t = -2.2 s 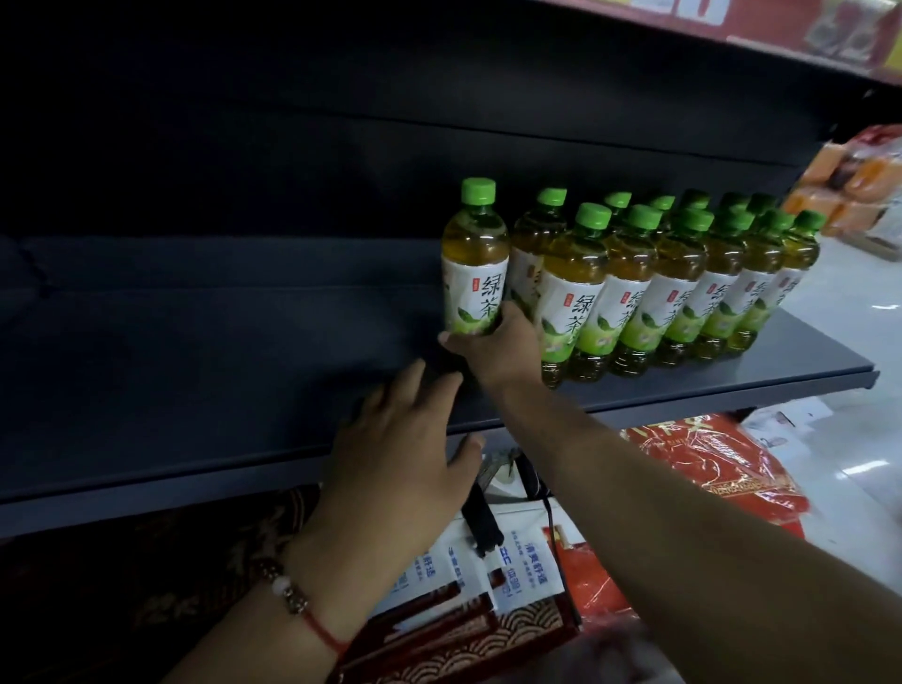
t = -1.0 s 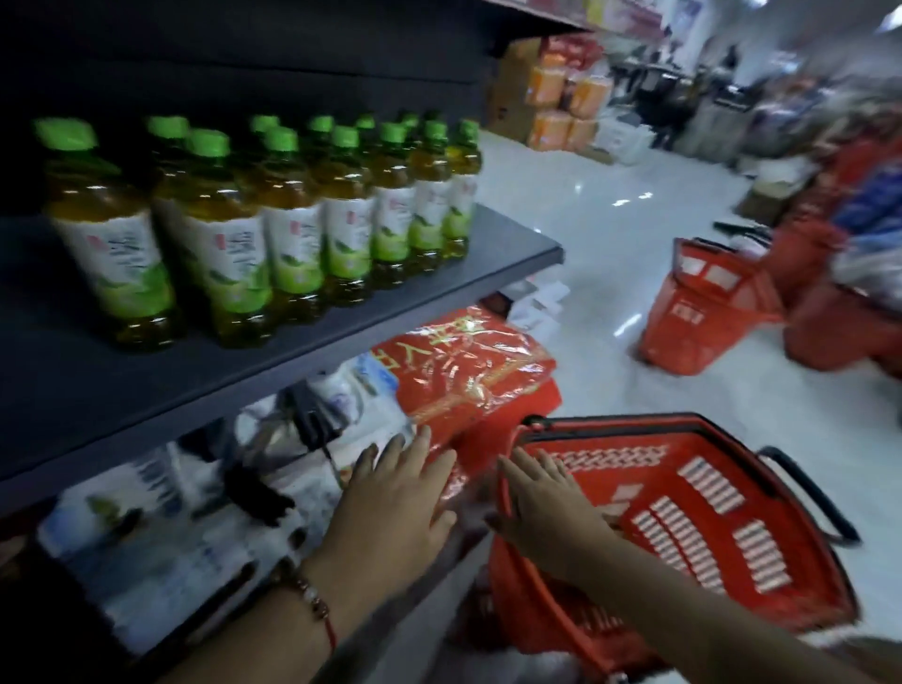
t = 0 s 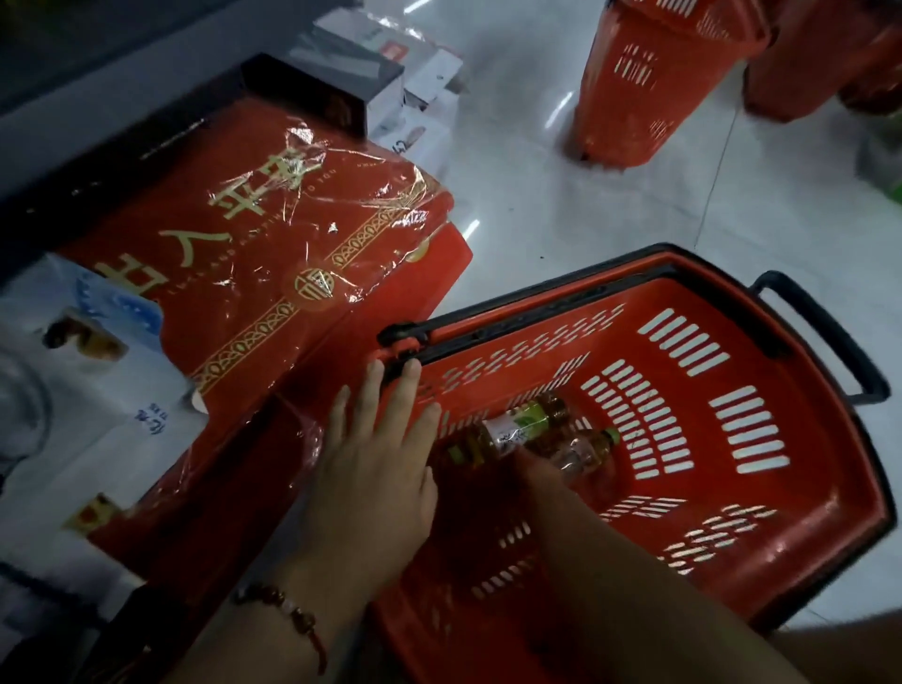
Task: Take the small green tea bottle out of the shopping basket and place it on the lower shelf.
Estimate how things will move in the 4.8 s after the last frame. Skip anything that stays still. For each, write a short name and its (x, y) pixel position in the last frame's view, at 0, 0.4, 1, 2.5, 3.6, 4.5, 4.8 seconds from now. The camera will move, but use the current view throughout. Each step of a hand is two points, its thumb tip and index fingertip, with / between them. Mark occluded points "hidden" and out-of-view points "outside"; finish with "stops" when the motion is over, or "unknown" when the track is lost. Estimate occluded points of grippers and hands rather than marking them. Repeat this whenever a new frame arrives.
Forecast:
small green tea bottle: (571, 460) (525, 458) (435, 454) (289, 507) hidden hidden hidden
small green tea bottle: (505, 430) (505, 430) (505, 430) outside hidden hidden hidden
left hand: (428, 476)/(430, 408) (436, 460)/(438, 405) (490, 463)/(475, 455) (187, 584)/(224, 479) unknown
right hand: (497, 453)/(495, 463) (506, 430)/(490, 441) (451, 543)/(423, 497) unknown

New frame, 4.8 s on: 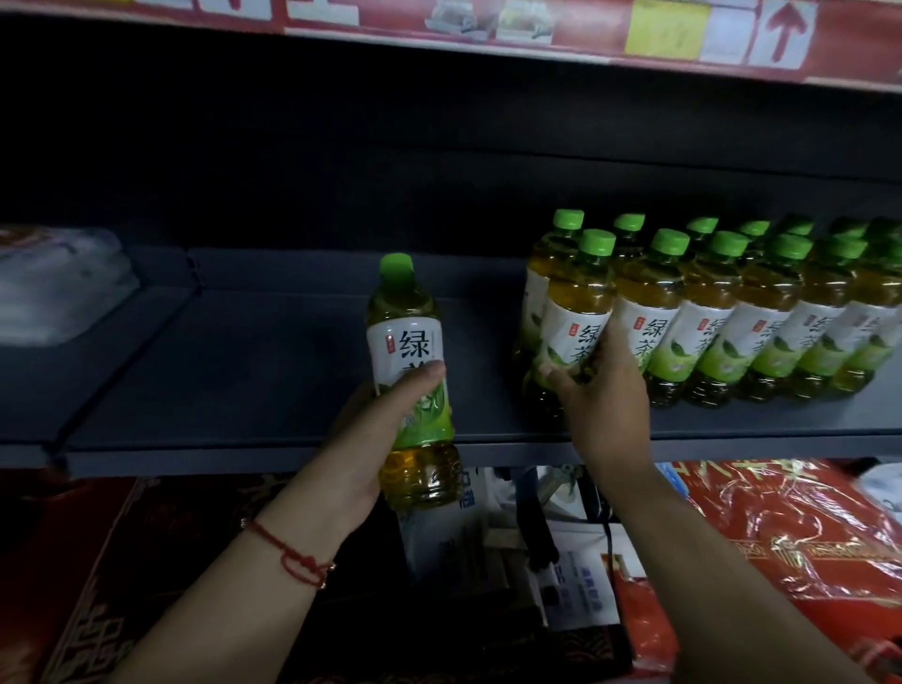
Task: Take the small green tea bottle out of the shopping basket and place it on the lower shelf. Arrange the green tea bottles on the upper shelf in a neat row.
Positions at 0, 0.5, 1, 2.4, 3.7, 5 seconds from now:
small green tea bottle: (410, 384) (433, 386) (481, 328) (466, 281) stops
left hand: (451, 373)/(441, 376) (470, 391)/(465, 386) (480, 394)/(463, 336) (457, 508)/(428, 374) outside outside
right hand: (542, 368)/(580, 315) (450, 447)/(466, 400) (458, 421)/(475, 380) (530, 506)/(548, 376) outside outside

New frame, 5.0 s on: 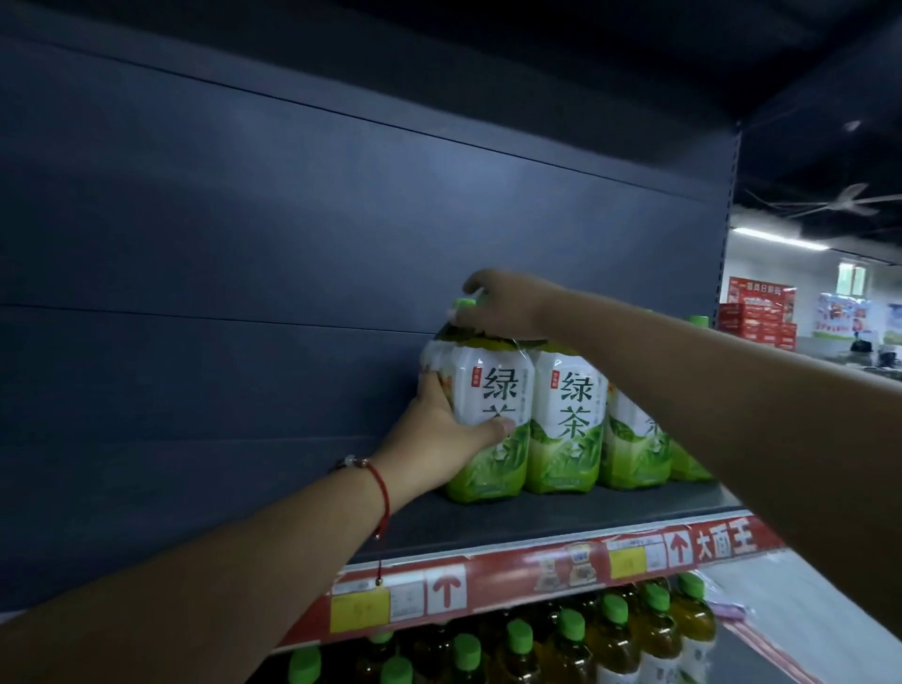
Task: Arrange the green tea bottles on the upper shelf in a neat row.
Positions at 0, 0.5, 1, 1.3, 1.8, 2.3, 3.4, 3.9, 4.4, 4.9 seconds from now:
large green tea bottle: (567, 412) (570, 407) (602, 411) (625, 458) (605, 492) (607, 425) (554, 405) stops
large green tea bottle: (637, 420) (637, 420) (637, 420) (637, 420) (637, 420) (637, 420) (637, 420) (644, 407) (624, 405) (623, 403)
large green tea bottle: (441, 381) (471, 366) (471, 366) (471, 366) (471, 366) (471, 366) hidden hidden hidden hidden
large green tea bottle: (539, 351) (539, 351) (539, 351) (539, 351) (532, 379) (531, 339) stops
left hand: (510, 422)/(467, 375) (543, 407)/(494, 319) (629, 424)/(600, 301) (668, 518)/(630, 401) (607, 536)/(602, 430) (637, 482)/(602, 377) (529, 433)/(527, 321) (592, 406)/(588, 321) (585, 409)/(588, 325) (532, 444)/(512, 331)
right hand: (446, 309)/(465, 287) (543, 331)/(569, 320) (589, 349)/(616, 329) (645, 307)/(632, 340) (509, 320)/(535, 327) (567, 262)/(549, 291) (578, 296)/(595, 274) (603, 349)/(635, 355) (591, 341)/(624, 343) (601, 365)/(636, 330)

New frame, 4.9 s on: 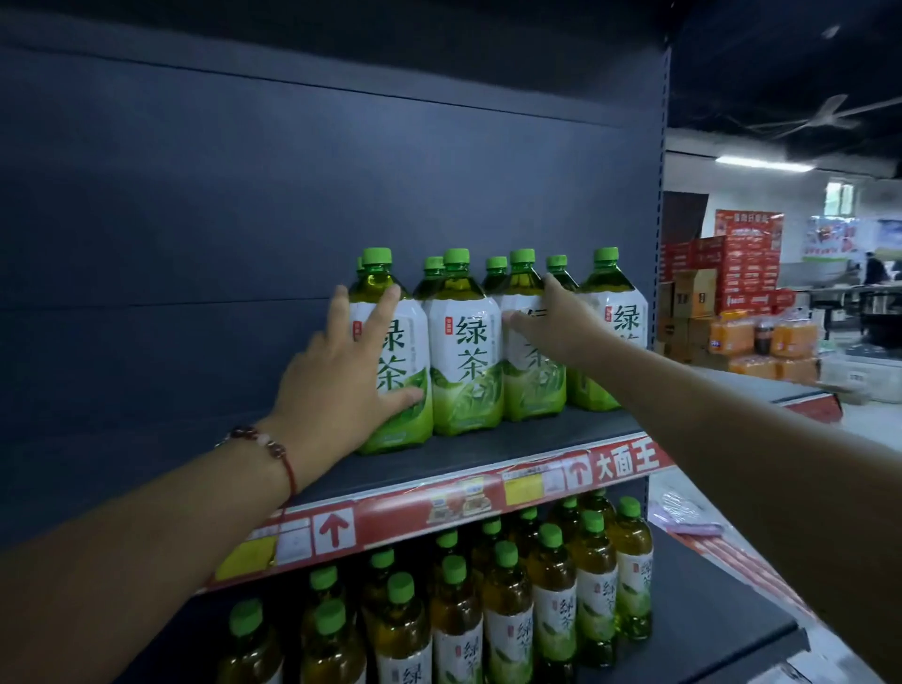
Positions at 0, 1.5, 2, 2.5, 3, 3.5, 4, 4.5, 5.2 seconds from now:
large green tea bottle: (610, 334) (598, 336) (598, 337) (595, 337) stops
left hand: (426, 390)/(393, 281) (545, 349)/(538, 283) (558, 332)/(528, 301) (562, 333)/(530, 303) (562, 324)/(534, 290) (557, 333)/(532, 294) (550, 342)/(532, 287) (467, 410)/(458, 313) (433, 423)/(412, 323)
right hand: (504, 307)/(545, 268) (564, 370)/(614, 334) (625, 254)/(589, 294) (538, 258)/(561, 247) (540, 260)/(563, 261) (539, 224)/(560, 228) (563, 287)/(582, 286) (519, 367)/(598, 316) (472, 414)/(519, 334)

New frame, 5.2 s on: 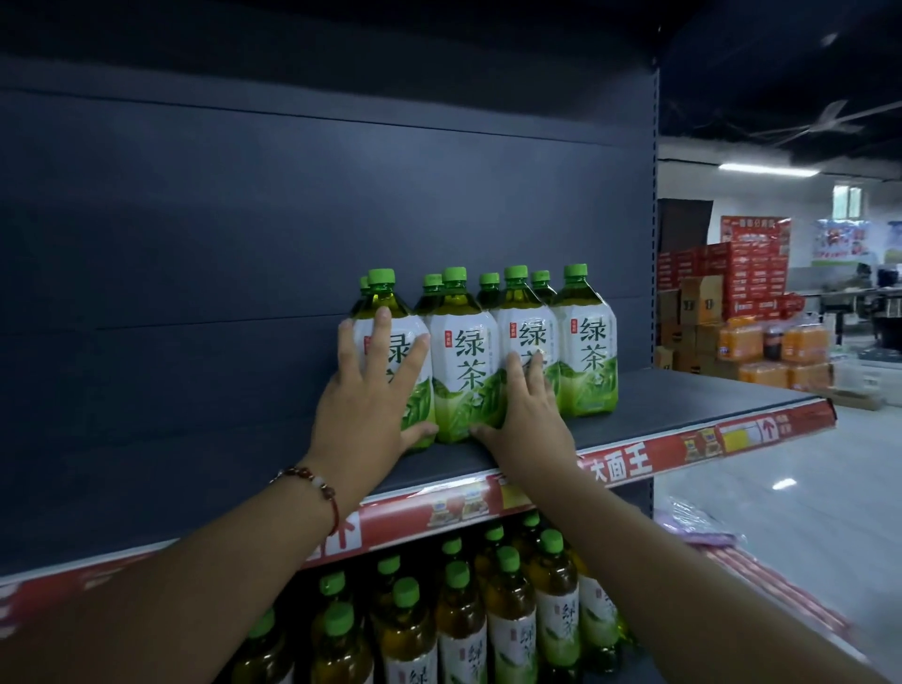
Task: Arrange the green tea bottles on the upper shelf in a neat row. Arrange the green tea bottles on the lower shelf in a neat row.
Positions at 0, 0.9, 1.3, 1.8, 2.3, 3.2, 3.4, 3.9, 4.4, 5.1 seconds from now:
small green tea bottle: (262, 652) (262, 652) (262, 652) (262, 652) (271, 683) outside outside stops
small green tea bottle: (341, 652) (341, 652) (341, 652) (341, 652) (361, 681) (348, 681) (345, 683) stops
small green tea bottle: (407, 642) (407, 642) (407, 642) (407, 642) (407, 642) (407, 642) (407, 642) (408, 662) (402, 667) (400, 670)
left hand: (434, 431)/(413, 337) (340, 671)/(339, 573) outside outside outside outside outside outside/(335, 670) outside/(340, 661) outside/(340, 661)
right hand: (471, 422)/(515, 345) (406, 597)/(425, 489) outside outside outside outside outside outside outside outside/(475, 678)

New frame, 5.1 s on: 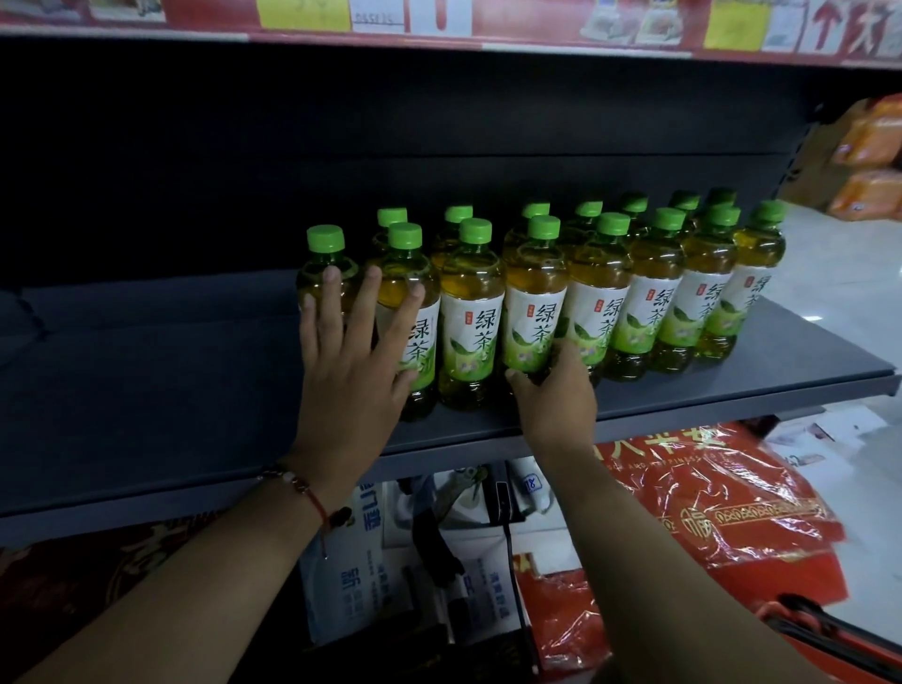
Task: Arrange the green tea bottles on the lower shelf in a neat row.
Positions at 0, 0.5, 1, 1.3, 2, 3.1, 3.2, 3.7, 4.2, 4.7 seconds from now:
small green tea bottle: (533, 307) (532, 306) (530, 307) (530, 307) (542, 304) (547, 347) (544, 349) (538, 349) (536, 332) (537, 308)
small green tea bottle: (524, 240) (524, 240) (524, 240) (524, 240) (524, 240) (524, 240) (524, 240) (525, 271) (528, 236) (528, 236)
left hand: (408, 368)/(406, 284) (369, 361)/(325, 268) (366, 373)/(316, 281) (370, 372)/(320, 281) (532, 339)/(545, 247) (540, 382)/(574, 329) (535, 388)/(572, 333) (524, 386)/(568, 333) (531, 366)/(564, 302) (550, 304)/(566, 230)
right hand: (510, 369)/(540, 346) (513, 372)/(542, 345) (504, 378)/(538, 339) (507, 376)/(534, 339) (558, 354)/(601, 332) (588, 261)/(576, 254) (575, 232)/(566, 210) (520, 209)/(534, 210) (557, 190)/(543, 200) (589, 337)/(598, 325)

